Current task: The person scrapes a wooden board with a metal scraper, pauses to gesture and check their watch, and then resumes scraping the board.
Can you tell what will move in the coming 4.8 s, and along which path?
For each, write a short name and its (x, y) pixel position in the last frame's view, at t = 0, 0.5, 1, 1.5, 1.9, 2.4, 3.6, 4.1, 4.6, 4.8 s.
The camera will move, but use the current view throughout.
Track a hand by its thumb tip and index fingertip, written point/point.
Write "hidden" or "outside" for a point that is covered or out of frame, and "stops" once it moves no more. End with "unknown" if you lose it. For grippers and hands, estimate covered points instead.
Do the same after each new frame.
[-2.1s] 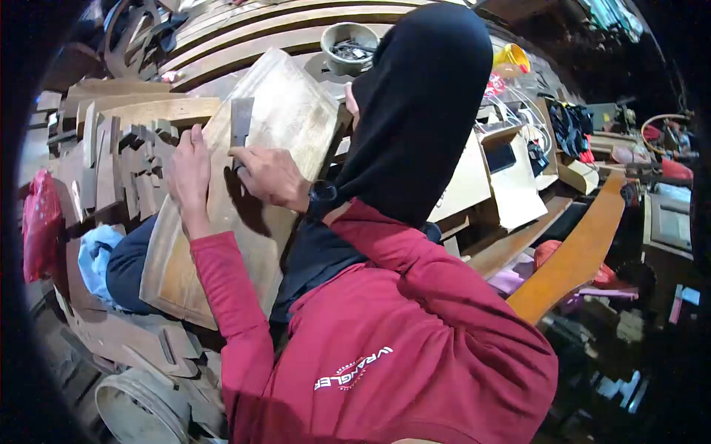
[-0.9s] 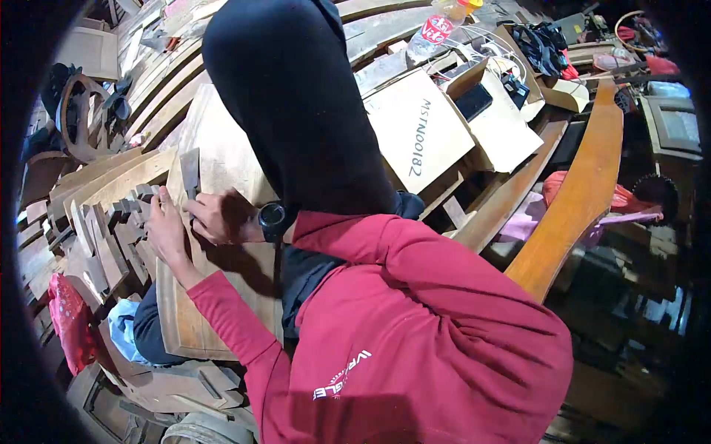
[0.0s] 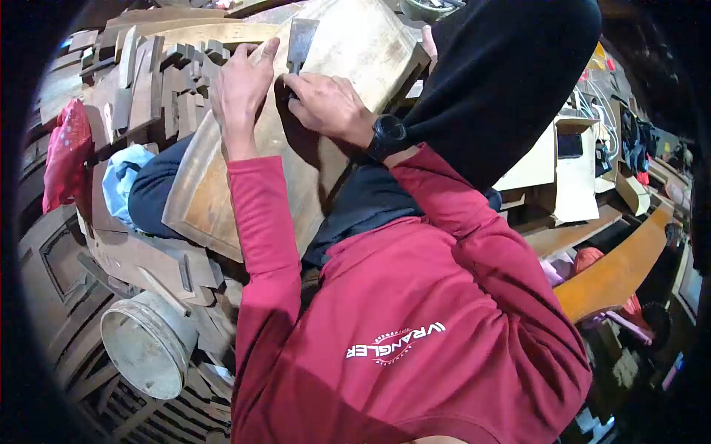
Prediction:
metal scraper: (298, 53) (299, 54) (300, 52) (299, 53) (306, 47) hidden (307, 49) (329, 66) hidden hidden
left hand: (276, 41)/(251, 52) (252, 48)/(288, 18) (365, 231)/(479, 233) (311, 149)/(402, 140) (233, 141)/(333, 66) (241, 69)/(380, 11) (535, 145)/(566, 201) (431, 302)/(445, 286) (425, 302)/(424, 291) (432, 305)/(430, 293)
right hand: (293, 101)/(290, 86) (295, 103)/(288, 84) (295, 100)/(285, 79) (294, 102)/(286, 84) (297, 113)/(297, 107) (291, 105)/(285, 89) (301, 107)/(298, 88) (337, 119)/(339, 112) (376, 95)/(377, 86) (373, 97)/(373, 90)

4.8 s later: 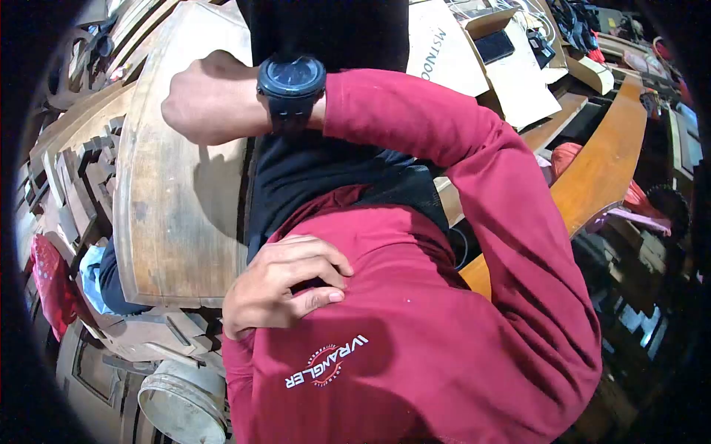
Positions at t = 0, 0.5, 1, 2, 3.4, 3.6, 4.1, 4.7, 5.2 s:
left hand: (341, 299)/(334, 286) (332, 332)/(324, 320) (336, 336)/(325, 324) (435, 312)/(459, 282) (362, 213)/(355, 196) (320, 158)/(317, 147) (317, 147)/(310, 136) (316, 170)/(335, 151) (312, 200)/(336, 184)
right hand: (202, 116)/(202, 108) (195, 113)/(192, 103) (197, 120)/(194, 106) (189, 118)/(192, 108) stops

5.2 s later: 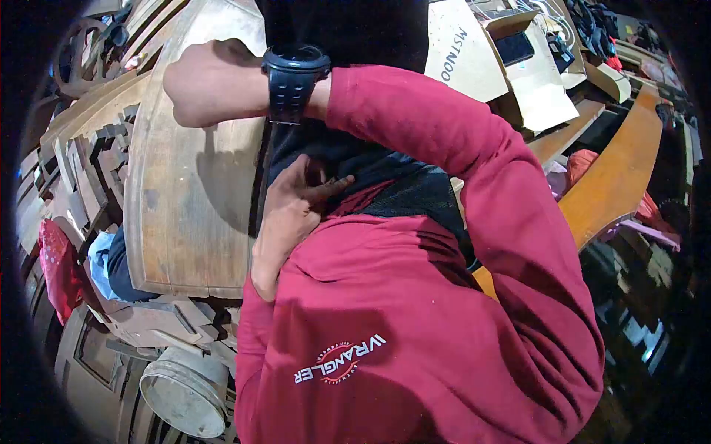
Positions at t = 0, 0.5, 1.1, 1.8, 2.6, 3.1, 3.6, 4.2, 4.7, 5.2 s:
metal scraper: hidden hidden hidden hidden hidden hidden hidden (201, 108) (197, 116) (187, 128)
left hand: (328, 195)/(353, 180) (319, 200)/(358, 170) (380, 181)/(392, 154) (370, 162)/(381, 151) (357, 162)/(372, 142) (355, 151)/(365, 139) (285, 382)/(335, 305) (285, 312)/(277, 295) (254, 327)/(258, 314) (89, 376)/(60, 345)
right hand: (203, 111)/(203, 100) (198, 108)/(203, 97) (199, 111)/(202, 102) (206, 110)/(207, 101) (207, 114)/(207, 103) (206, 113)/(206, 102) (205, 116)/(210, 108) (222, 140)/(212, 132) (219, 149)/(205, 141) (229, 167)/(209, 160)

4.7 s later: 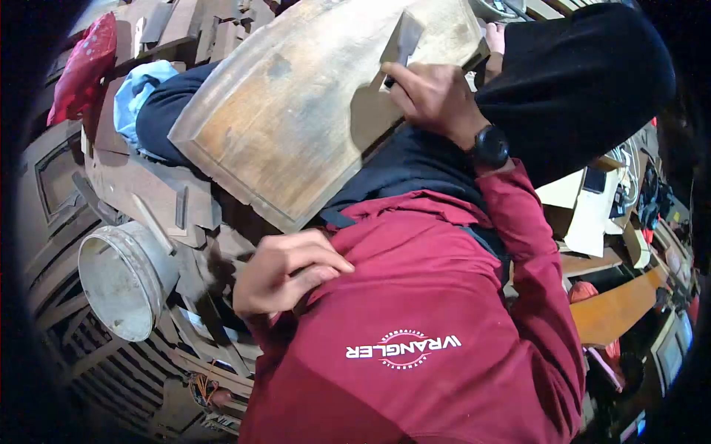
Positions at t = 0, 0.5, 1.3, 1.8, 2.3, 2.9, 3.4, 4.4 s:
metal scraper: (403, 47) (379, 45) (379, 41) (378, 43) (380, 47) (382, 35) (382, 35) (382, 47)
right hand: (394, 88)/(390, 71) (385, 110)/(376, 89) (386, 108)/(370, 77) (382, 108)/(372, 79) (383, 101)/(375, 65) (387, 94)/(374, 62) (383, 95)/(375, 61) (386, 102)/(375, 68)

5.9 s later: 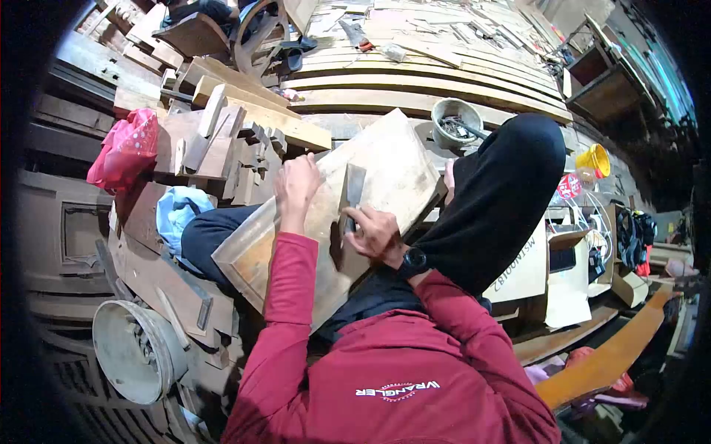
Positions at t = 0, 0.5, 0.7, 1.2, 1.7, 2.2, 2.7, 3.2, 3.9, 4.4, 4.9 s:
metal scraper: (353, 193) (353, 195) (351, 200) (352, 207) (353, 208) (351, 214) (351, 209) (351, 205) (347, 208) (347, 214) (349, 206)
right hand: (348, 237)/(348, 212) (348, 240)/(346, 217) (346, 243)/(345, 219) (348, 244)/(345, 220) (347, 248)/(346, 222) (348, 256)/(345, 232) (349, 252)/(346, 227) (346, 252)/(343, 226) (345, 252)/(341, 225) (346, 257)/(341, 230) (346, 248)/(343, 223)

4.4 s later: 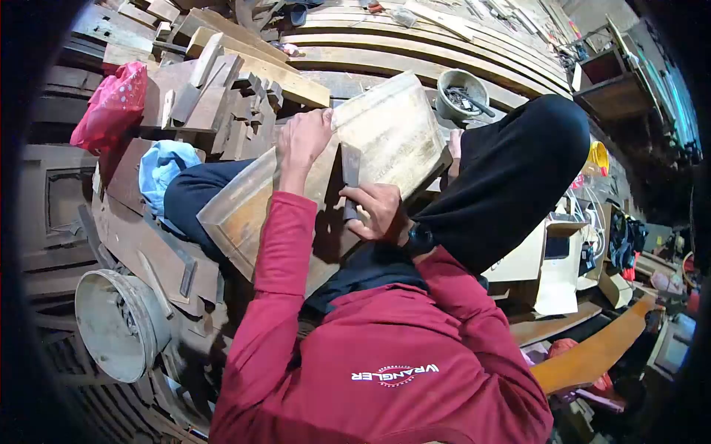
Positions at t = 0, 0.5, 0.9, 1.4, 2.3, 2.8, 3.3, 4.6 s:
metal scraper: (351, 174) (354, 166) (355, 160) (355, 168) (348, 163) (350, 160) (352, 160) (353, 166)
right hand: (346, 222)/(343, 191) (346, 212)/(346, 185) (345, 206)/(346, 177) (347, 209)/(346, 181) (345, 208)/(341, 180) (349, 202)/(345, 175) (352, 198)/(349, 170) (354, 207)/(346, 180)

